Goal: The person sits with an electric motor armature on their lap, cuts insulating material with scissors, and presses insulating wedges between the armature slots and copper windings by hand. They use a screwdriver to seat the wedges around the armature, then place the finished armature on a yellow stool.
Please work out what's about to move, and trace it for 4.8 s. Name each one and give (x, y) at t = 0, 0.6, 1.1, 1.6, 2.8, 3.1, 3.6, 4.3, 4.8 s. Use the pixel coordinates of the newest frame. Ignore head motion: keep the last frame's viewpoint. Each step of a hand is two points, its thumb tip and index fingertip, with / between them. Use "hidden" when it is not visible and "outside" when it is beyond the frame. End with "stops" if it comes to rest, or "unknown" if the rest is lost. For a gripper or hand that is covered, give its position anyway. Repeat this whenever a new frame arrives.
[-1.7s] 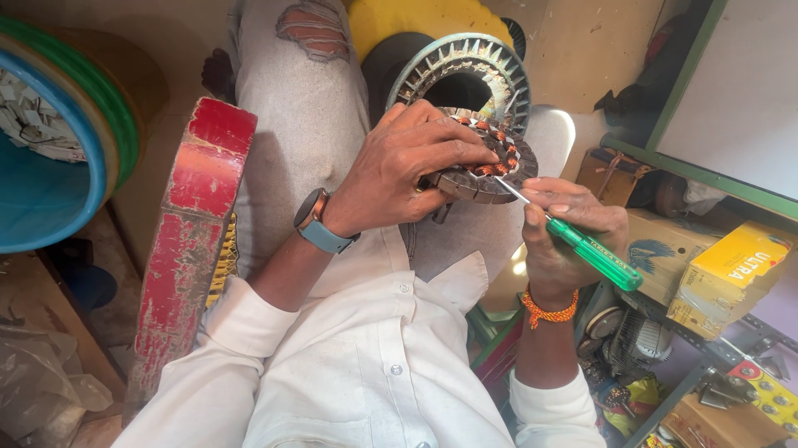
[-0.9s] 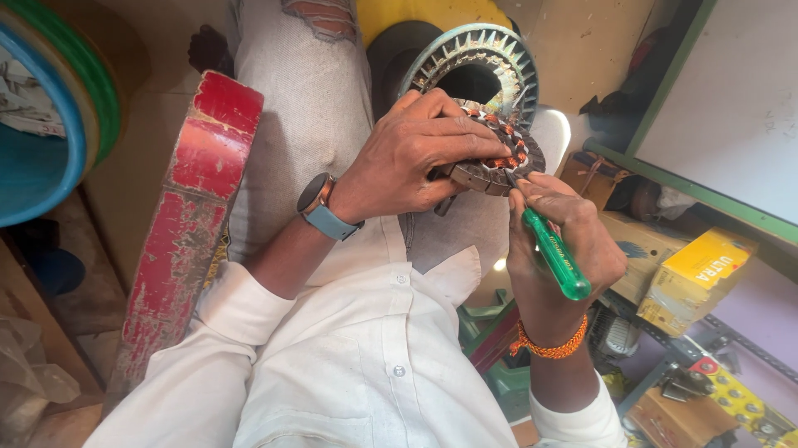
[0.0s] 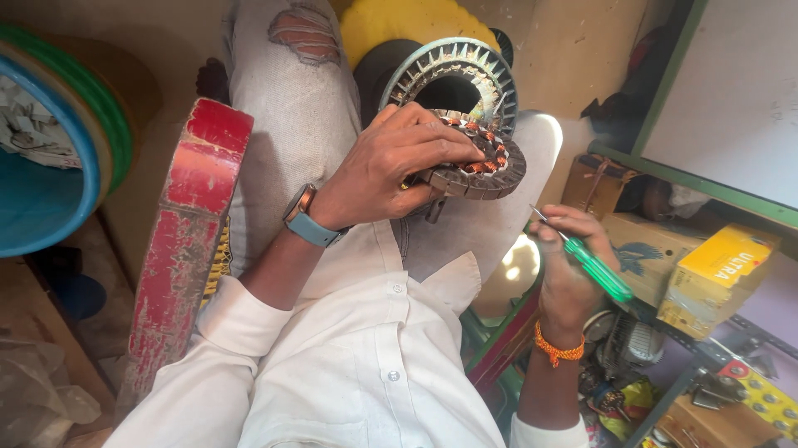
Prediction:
green-handled screwdriver: (586, 259) (535, 225) hidden hidden (548, 221) (631, 232) (669, 234) (574, 240) (559, 239)
left hand: (444, 189)/(476, 155) (429, 184)/(464, 158) (428, 185)/(457, 158) (434, 197)/(455, 159) (459, 181)/(461, 160) (464, 183)/(466, 158) stops
right hand: (540, 230)/(554, 223) (557, 232)/(546, 227) (410, 170)/(421, 139) (404, 152)/(426, 115) (562, 225)/(549, 210) (650, 240)/(629, 229) (690, 251)/(668, 230) (535, 207)/(590, 221) (516, 204)/(573, 220)

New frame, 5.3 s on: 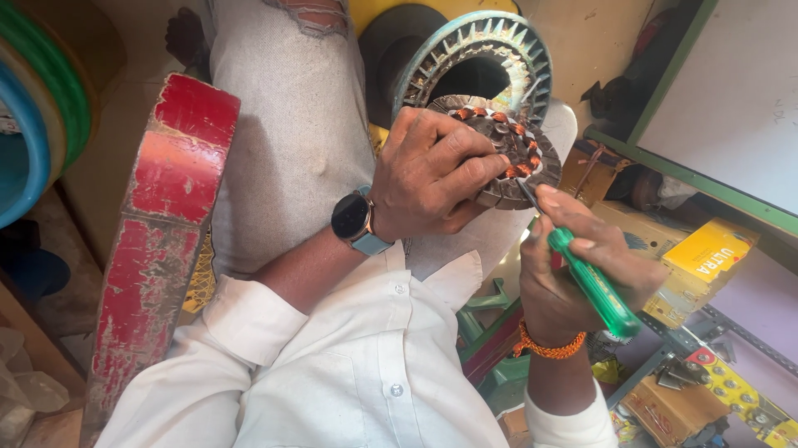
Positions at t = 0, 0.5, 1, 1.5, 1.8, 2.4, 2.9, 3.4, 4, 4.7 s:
motor armature with copper windings: (495, 152) (497, 149) (497, 155) (495, 153) (491, 154) (497, 152) (495, 154) (487, 154) (486, 163) (477, 150)
green-handled screwdriver: (581, 266) (590, 245) (693, 305) (582, 240) (591, 227) (573, 216) (563, 215) (580, 230) (502, 199) (507, 192)
left hand: (494, 187)/(503, 162) (502, 187)/(503, 153) (487, 185)/(496, 158) (471, 187)/(490, 162) (457, 191)/(484, 165) (470, 185)/(517, 170) (451, 188)/(505, 164) (456, 177)/(501, 165) (436, 170)/(513, 126) (454, 183)/(476, 142)
right hand: (543, 213)/(600, 238) (542, 183)/(578, 199) (619, 267)/(642, 257) (550, 233)/(543, 224) (586, 246)/(564, 227) (562, 228)/(548, 218) (553, 223)/(540, 214) (573, 238)/(558, 219) (491, 204)/(470, 197) (487, 193)/(469, 175)

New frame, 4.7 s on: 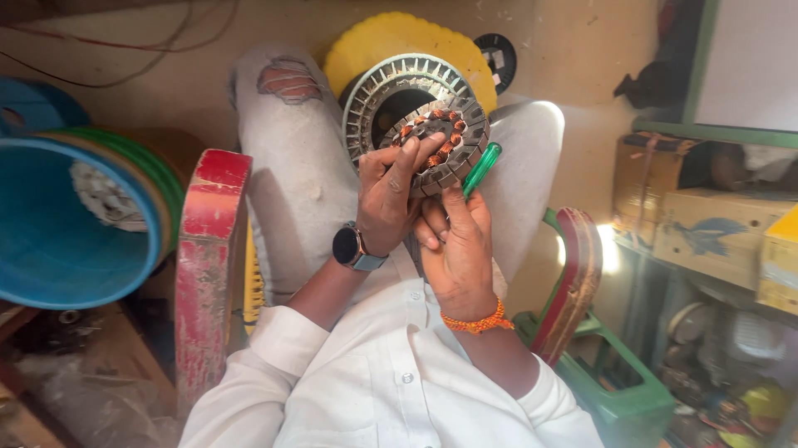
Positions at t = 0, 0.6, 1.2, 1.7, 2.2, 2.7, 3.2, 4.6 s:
motor armature with copper windings: (435, 146) (444, 144) (453, 137) (451, 122) (486, 127) (485, 112) (481, 111) (490, 114)
green-handled screwdriver: (476, 175) (487, 196) (584, 238) (645, 216) (627, 214) (525, 182) (491, 194) (508, 194)
small white insulating wedge: hidden (470, 183) (562, 200) (634, 213) (587, 201) (499, 158) (477, 159) (491, 160)
left hand: (430, 179)/(414, 135) (426, 171)/(407, 138) (426, 119)/(475, 111) (490, 165)/(435, 108) (481, 151)/(517, 92) (479, 131)/(513, 51) (480, 128)/(493, 85) (488, 127)/(503, 91)
right hand: (455, 179)/(442, 170) (480, 191)/(466, 185) (564, 234)/(569, 219) (636, 220)/(635, 206) (586, 211)/(588, 196) (504, 154)/(512, 150) (482, 147)/(489, 146) (492, 157)/(502, 153)

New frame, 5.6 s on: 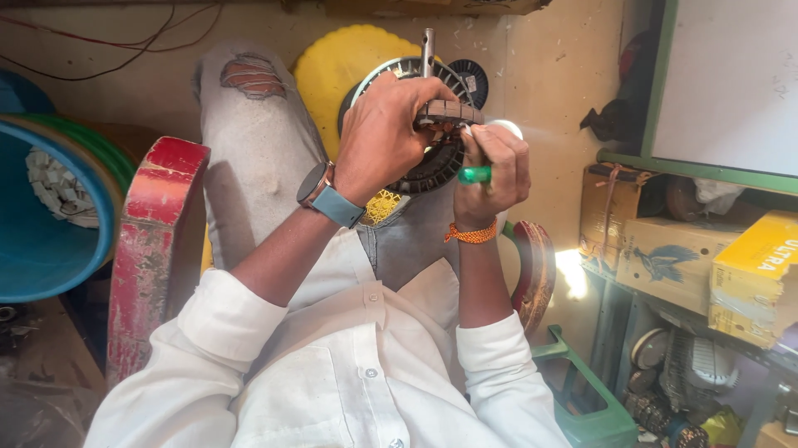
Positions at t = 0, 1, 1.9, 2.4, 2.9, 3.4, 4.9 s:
motor armature with copper windings: (443, 113) (448, 114) (437, 117) (406, 122) (411, 116) (425, 115) (432, 119)
green-handled screwdriver: (475, 175) (487, 149) (456, 143) (460, 153) (436, 152) (457, 159) (439, 168)
small white insulating wedge: (464, 126) (464, 127) hidden hidden (441, 124) (448, 127) hidden
left hand: (436, 127)/(447, 103) (451, 125)/(449, 103) (421, 135)/(427, 103) (393, 146)/(388, 92) (358, 137)/(359, 120) (426, 134)/(425, 92) (429, 142)/(427, 96)
right hand: (463, 129)/(477, 131) (469, 133)/(484, 128) (461, 144)/(461, 136) (466, 140)/(462, 133) (459, 146)/(450, 131) (456, 132)/(459, 127) (465, 153)/(452, 129)

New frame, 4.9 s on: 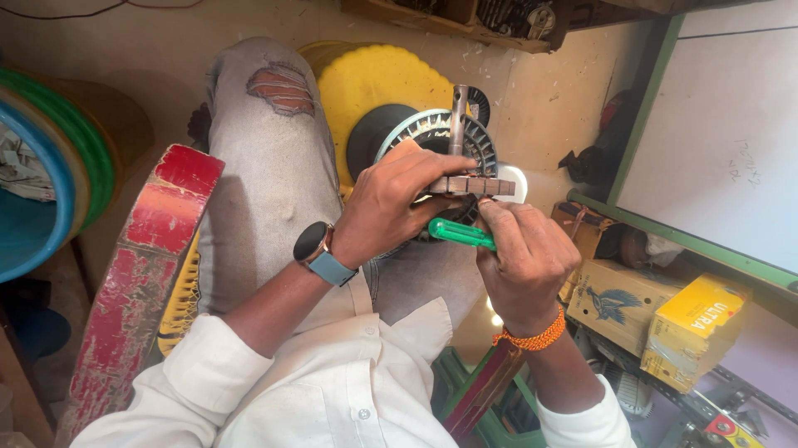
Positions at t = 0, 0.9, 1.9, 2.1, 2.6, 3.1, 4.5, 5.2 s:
motor armature with copper windings: (465, 185) (475, 184) (452, 210) (442, 234) (447, 220) (445, 222) (467, 191) (455, 188)
green-handled screwdriver: (464, 234) (473, 242) (498, 268) (500, 273) (495, 235) (493, 248) (485, 283) (533, 293)
left hand: (457, 205)/(467, 165) (453, 202)/(470, 174) (427, 226)/(459, 198) (421, 247)/(449, 216) (444, 242)/(450, 208) (428, 245)/(448, 214) (452, 210)/(473, 174) (446, 205)/(465, 173)
right hand: (490, 222)/(486, 202) (487, 203)/(492, 199) (466, 231)/(499, 205) (449, 254)/(472, 219) (458, 235)/(471, 208) (457, 248)/(480, 204) (489, 292)/(466, 270) (531, 303)/(540, 250)

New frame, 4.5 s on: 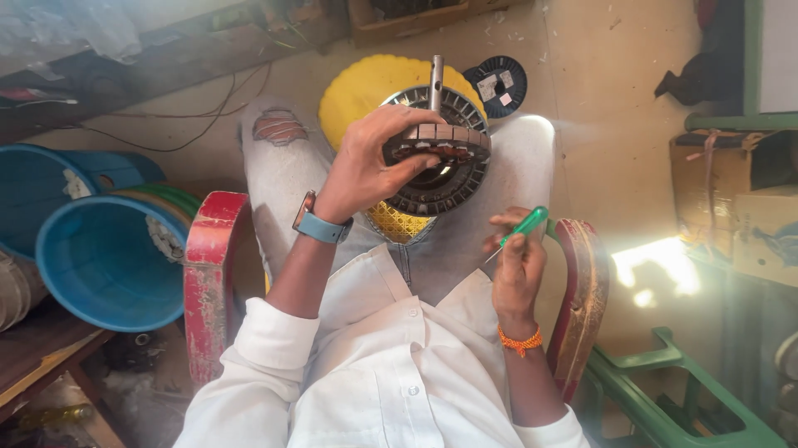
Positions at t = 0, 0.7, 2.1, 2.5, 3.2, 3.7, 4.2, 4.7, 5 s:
green-handled screwdriver: (520, 233) (555, 223) (492, 155) (489, 146) (490, 156) (637, 212) (524, 158) (523, 145) (511, 149)
left hand: (435, 164)/(436, 121) (437, 163)/(437, 125) (452, 149)/(446, 125) (453, 149)/(449, 121) (453, 151)/(455, 116) (445, 165)/(450, 114) (444, 153)/(445, 119) (439, 155)/(440, 123) (449, 159)/(451, 121)
right hand: (520, 239)/(501, 226) (549, 233)/(554, 175) (493, 157)/(489, 140) (496, 153)/(493, 140) (504, 164)/(502, 146) (619, 198)/(652, 181) (548, 149)/(593, 125) (544, 136)/(578, 126) (507, 156)/(533, 119)

